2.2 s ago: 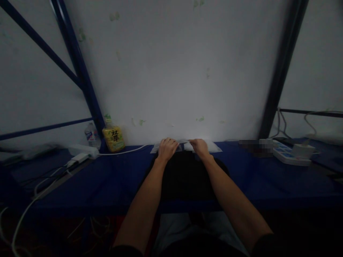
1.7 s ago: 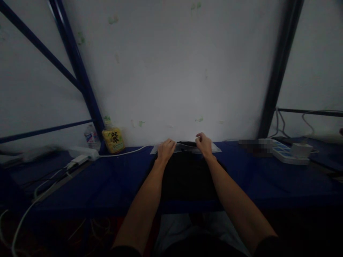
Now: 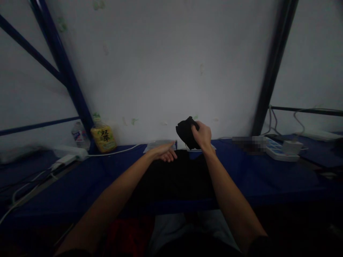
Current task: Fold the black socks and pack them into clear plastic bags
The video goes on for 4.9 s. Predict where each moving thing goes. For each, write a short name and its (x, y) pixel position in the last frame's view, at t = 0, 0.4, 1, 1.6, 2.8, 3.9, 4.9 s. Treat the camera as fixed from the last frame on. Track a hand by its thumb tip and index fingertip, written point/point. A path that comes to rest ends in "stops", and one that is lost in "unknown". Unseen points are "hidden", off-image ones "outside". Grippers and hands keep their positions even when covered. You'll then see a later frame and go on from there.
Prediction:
black socks: (187, 133) (144, 174) (138, 179) (156, 182) (167, 176) (173, 179) (173, 179)
clear plastic bag: (160, 145) (160, 145) (160, 145) (160, 145) (160, 145) (160, 147) (172, 146)
black socks: (162, 144) (162, 144) (162, 144) (162, 144) (162, 144) (164, 146) (173, 148)
left hand: (176, 141)/(178, 156) (147, 163)/(153, 164) (148, 178)/(151, 168) (143, 186)/(145, 175) (148, 167)/(151, 168) (169, 147)/(165, 143) (172, 146)/(173, 143)
right hand: (193, 125)/(191, 125) (163, 172)/(157, 174) (165, 162)/(155, 160) (199, 175)/(187, 174) (201, 163)/(194, 159) (180, 148)/(180, 147) (177, 146)/(175, 144)

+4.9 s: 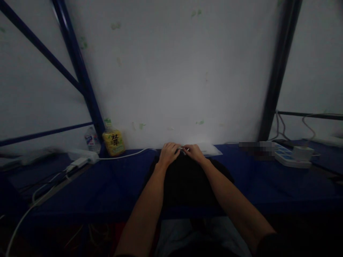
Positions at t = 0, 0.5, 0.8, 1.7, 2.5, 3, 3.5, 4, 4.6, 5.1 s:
clear plastic bag: (180, 150) (181, 146) (187, 145) (187, 149) (199, 151) (196, 151) stops
black socks: (180, 151) (181, 149) (187, 145) (189, 151) (191, 141) (169, 151) (157, 179) (172, 182) (178, 181) (187, 181)
left hand: (179, 150)/(180, 147) (176, 147)/(175, 148) (174, 146)/(173, 147) (185, 152)/(185, 151) (187, 155)/(187, 148) unknown
right hand: (183, 149)/(181, 148) (189, 145)/(186, 143) (202, 139)/(200, 139) (194, 152)/(190, 150) (197, 135)/(197, 137) (186, 154)/(177, 153) (160, 187)/(156, 189) (201, 182)/(198, 183) (181, 197)/(176, 188) (227, 174)/(219, 170)

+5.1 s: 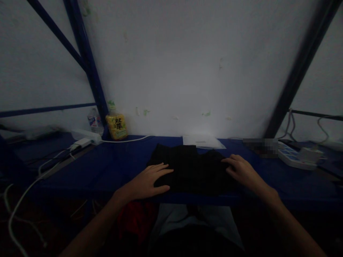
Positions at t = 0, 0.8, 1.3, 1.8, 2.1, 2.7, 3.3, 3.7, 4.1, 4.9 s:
black socks: (189, 169) (186, 165) (182, 159) (187, 168) (186, 166) (183, 168) (183, 167) (182, 168) stops
left hand: (168, 188)/(173, 171) (160, 155)/(163, 156) (172, 138)/(171, 133) (182, 181)/(181, 161) (178, 185)/(179, 162) (181, 154)/(179, 147) (179, 153)/(177, 147) (176, 150)/(175, 147) (168, 147)/(169, 144) (162, 147)/(165, 143)
right hand: (229, 167)/(221, 162) (218, 149)/(213, 144) (198, 146)/(195, 139) (203, 187)/(194, 161) (203, 188)/(194, 161) (184, 159)/(180, 152) (185, 160)/(181, 152) (186, 158)/(182, 153) (187, 155)/(183, 151) (195, 147)/(194, 146)

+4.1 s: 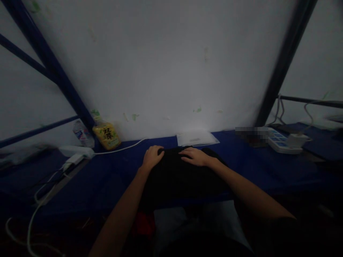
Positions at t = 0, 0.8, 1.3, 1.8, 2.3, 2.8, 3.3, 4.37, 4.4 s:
black socks: (179, 171) (177, 171) (177, 167) (178, 180) (191, 176) (194, 168) (174, 177) (170, 179) (170, 179)
left hand: (164, 152)/(164, 149) (157, 153)/(159, 150) (154, 152)/(156, 150) (147, 188)/(153, 187) (168, 184)/(173, 179) (203, 188)/(200, 173) (160, 176)/(164, 173) (162, 178)/(164, 171) (162, 178)/(165, 171)
right hand: (183, 160)/(179, 155) (190, 149)/(189, 147) (193, 138)/(189, 137) (207, 182)/(198, 181) (222, 159)/(222, 160) (193, 150)/(195, 157) (186, 163)/(185, 165) (173, 172)/(178, 168) (172, 172)/(178, 169)

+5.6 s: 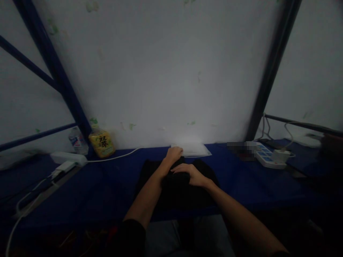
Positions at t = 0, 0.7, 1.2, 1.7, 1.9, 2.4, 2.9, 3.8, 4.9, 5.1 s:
clear plastic bag: (190, 149) (169, 160) (168, 159) (169, 158) (171, 158) (173, 157) (175, 160) (172, 159) (171, 157) (170, 157)
black socks: (180, 178) (172, 155) (173, 167) (170, 167) (171, 168) (173, 161) (175, 162) (172, 162) (171, 159) (170, 158)
left hand: (182, 152)/(182, 153) (175, 176)/(181, 173) (167, 172)/(174, 171) (169, 173)/(172, 164) (167, 166)/(173, 159) (167, 175)/(181, 161) (167, 175)/(181, 164) (164, 164)/(168, 161) (163, 162)/(165, 161) (161, 161)/(163, 161)
right hand: (181, 180)/(173, 175) (181, 155)/(178, 153) (185, 173)/(176, 165) (182, 176)/(173, 171) (180, 183)/(170, 179) (176, 167)/(173, 162) (176, 168)/(172, 164) (175, 164)/(169, 161) (173, 161)/(171, 159) (176, 159)/(173, 156)

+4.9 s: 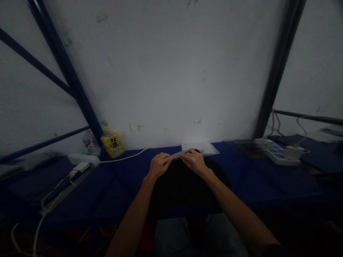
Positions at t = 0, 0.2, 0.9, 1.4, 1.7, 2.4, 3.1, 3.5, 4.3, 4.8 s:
clear plastic bag: (180, 154) (179, 154) (179, 154) (178, 153) (178, 153) (180, 163) (181, 164) (181, 164) (180, 156) (166, 153)
black socks: (180, 156) (179, 156) (179, 155) (178, 154) (179, 154) (180, 163) (181, 165) (181, 165) (179, 156) (169, 153)
left hand: (172, 159)/(174, 159) (170, 158)/(172, 158) (166, 156)/(168, 156) (164, 155)/(165, 155) (162, 155)/(164, 155) (178, 169)/(179, 157) unknown
right hand: (182, 158)/(179, 156) (185, 156)/(182, 154) (191, 151)/(189, 149) (193, 150)/(190, 148) (197, 148)/(195, 147) (184, 164)/(182, 155) (184, 167)/(182, 157) (184, 166)/(182, 158) (195, 152)/(193, 153) (192, 160)/(190, 160)

